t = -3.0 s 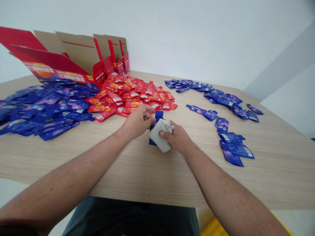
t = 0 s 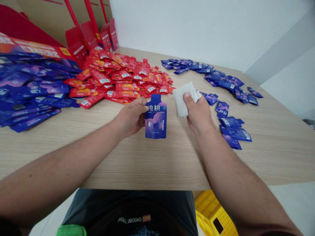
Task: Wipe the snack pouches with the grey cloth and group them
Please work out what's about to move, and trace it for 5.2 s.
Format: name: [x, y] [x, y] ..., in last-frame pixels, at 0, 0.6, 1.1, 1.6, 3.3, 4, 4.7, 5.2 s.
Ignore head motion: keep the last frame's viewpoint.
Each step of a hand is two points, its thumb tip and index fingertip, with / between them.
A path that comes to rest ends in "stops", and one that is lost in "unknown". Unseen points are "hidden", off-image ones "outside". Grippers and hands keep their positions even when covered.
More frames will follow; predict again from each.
grey cloth: [185, 99] [161, 115] [172, 106] [171, 107] [174, 108] [170, 111] [167, 108] [191, 92]
blue snack pouch: [156, 119] [149, 120] [156, 128] [155, 126] [39, 70] hidden hidden hidden
blue snack pouch: [203, 94] [203, 94] [203, 94] [203, 94] [203, 94] [203, 94] [203, 94] [194, 93]
left hand: [151, 110]/[146, 109] [157, 108]/[155, 110] [158, 117]/[152, 120] [157, 116]/[151, 119] [26, 71]/[32, 74] [53, 87]/[57, 82] [157, 113]/[161, 105] [151, 114]/[155, 112]
right hand: [182, 93]/[181, 93] [158, 111]/[165, 112] [165, 105]/[173, 106] [165, 105]/[170, 103] [170, 106]/[176, 107] [167, 108]/[174, 110] [164, 106]/[170, 106] [191, 89]/[194, 88]

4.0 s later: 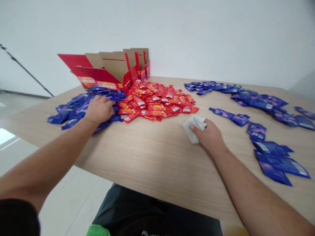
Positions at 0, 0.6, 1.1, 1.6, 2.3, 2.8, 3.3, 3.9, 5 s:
grey cloth: [194, 128] [190, 126] [215, 112] [222, 114] [190, 153] [212, 146] [182, 144] [182, 137] [194, 130]
blue snack pouch: [222, 113] [222, 113] [216, 112] [211, 111] [179, 143] [185, 145] [171, 131] [175, 128] [178, 149]
blue snack pouch: [240, 120] [240, 120] [240, 120] [229, 127] [206, 142] [219, 135] [215, 138] stops
left hand: [113, 107]/[114, 104] [182, 130]/[185, 123] [176, 130]/[180, 129] [176, 131]/[180, 130] [180, 146]/[184, 136] [176, 146]/[182, 139] [178, 126]/[174, 125] [177, 124]/[174, 126] [179, 138]/[174, 139]
right hand: [190, 126]/[197, 128] [188, 124]/[193, 124] [215, 109]/[219, 108] [222, 111]/[226, 112] [189, 149]/[188, 145] [210, 141]/[207, 140] [178, 143]/[180, 143] [181, 132]/[179, 131] [190, 126]/[192, 123]

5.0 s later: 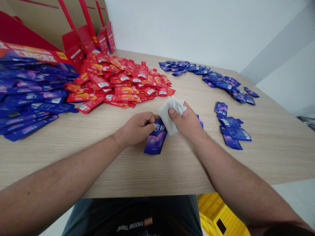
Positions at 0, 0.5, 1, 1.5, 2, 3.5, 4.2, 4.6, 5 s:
grey cloth: [171, 115] [162, 122] [153, 133] [152, 136] [177, 111] [169, 116] [174, 112] [156, 128] [154, 130]
blue snack pouch: [156, 138] [154, 127] [155, 116] [154, 115] [157, 121] [154, 137] [157, 134] [153, 120] [157, 113]
left hand: [156, 126]/[150, 128] [153, 118]/[146, 118] [151, 115]/[146, 117] [150, 114]/[145, 116] [152, 111]/[148, 112] [157, 124]/[155, 128] [159, 124]/[155, 127] [152, 114]/[147, 117] [153, 113]/[149, 115]
right hand: [168, 110]/[169, 107] [157, 123]/[164, 122] [152, 135]/[156, 129] [152, 137]/[157, 132] [175, 105]/[171, 104] [165, 113]/[169, 109] [169, 109]/[172, 106] [152, 129]/[159, 124] [151, 133]/[156, 128]

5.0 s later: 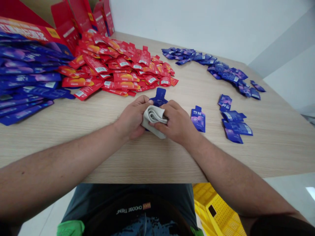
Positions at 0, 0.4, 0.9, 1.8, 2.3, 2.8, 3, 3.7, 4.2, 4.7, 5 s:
grey cloth: [155, 120] [154, 120] [159, 119] [176, 104] [169, 109] [167, 111] [168, 110] [166, 111] [167, 109] [211, 89] [202, 92]
blue snack pouch: [158, 102] [158, 100] [155, 97] [149, 111] [71, 109] [25, 110] [19, 113] [2, 113] [9, 114] hidden hidden
left hand: [154, 102]/[150, 104] [153, 100]/[147, 102] [149, 95]/[143, 98] [148, 98]/[148, 101] [65, 109]/[67, 112] [31, 120]/[32, 122] [25, 122]/[26, 120] [3, 114]/[1, 106] [10, 118]/[5, 110] [146, 125]/[145, 120] [184, 124]/[183, 117]
right hand: [151, 123]/[157, 117] [152, 123]/[157, 117] [156, 122]/[162, 116] [170, 101]/[174, 98] [165, 107]/[169, 104] [162, 109]/[167, 106] [164, 108]/[167, 105] [163, 109]/[167, 106] [163, 107]/[167, 104] [213, 84]/[211, 85] [205, 86]/[202, 88]

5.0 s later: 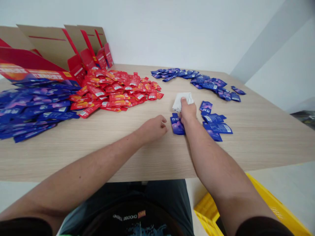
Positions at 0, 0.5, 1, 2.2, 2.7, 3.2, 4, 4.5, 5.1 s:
grey cloth: [182, 101] [176, 102] [166, 102] [159, 109] [153, 114] [149, 119] [145, 129] [145, 128] [154, 114]
blue snack pouch: [177, 125] [174, 126] [147, 123] [137, 130] [140, 127] [140, 130] [141, 115] [142, 121] [143, 128]
left hand: [166, 129]/[166, 124] [173, 120]/[172, 122] [148, 118]/[143, 121] [142, 124]/[137, 126] [143, 119]/[140, 122] [143, 121]/[141, 123] [142, 118]/[138, 119] unknown
right hand: [182, 96]/[182, 98] [177, 96]/[177, 98] [164, 98]/[163, 97] [153, 108]/[156, 106] [150, 110]/[155, 106] [145, 117]/[151, 114] [142, 129]/[147, 125] [142, 128]/[147, 124] [148, 115]/[154, 112]

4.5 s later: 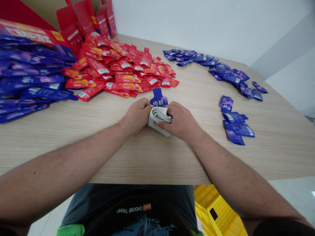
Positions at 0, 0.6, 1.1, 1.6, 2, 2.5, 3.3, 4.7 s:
grey cloth: [160, 121] [173, 106] [173, 104] [168, 111] [175, 103] [168, 109] [178, 101] [167, 122]
blue snack pouch: [162, 114] [163, 123] [158, 114] [152, 117] [163, 112] [162, 124] [164, 127] [157, 101]
right hand: [157, 121]/[163, 117] [167, 107]/[172, 103] [168, 108]/[173, 103] [165, 110]/[163, 105] [171, 98]/[173, 96] [165, 106]/[168, 101] [172, 99]/[174, 98] [163, 128]/[165, 121]

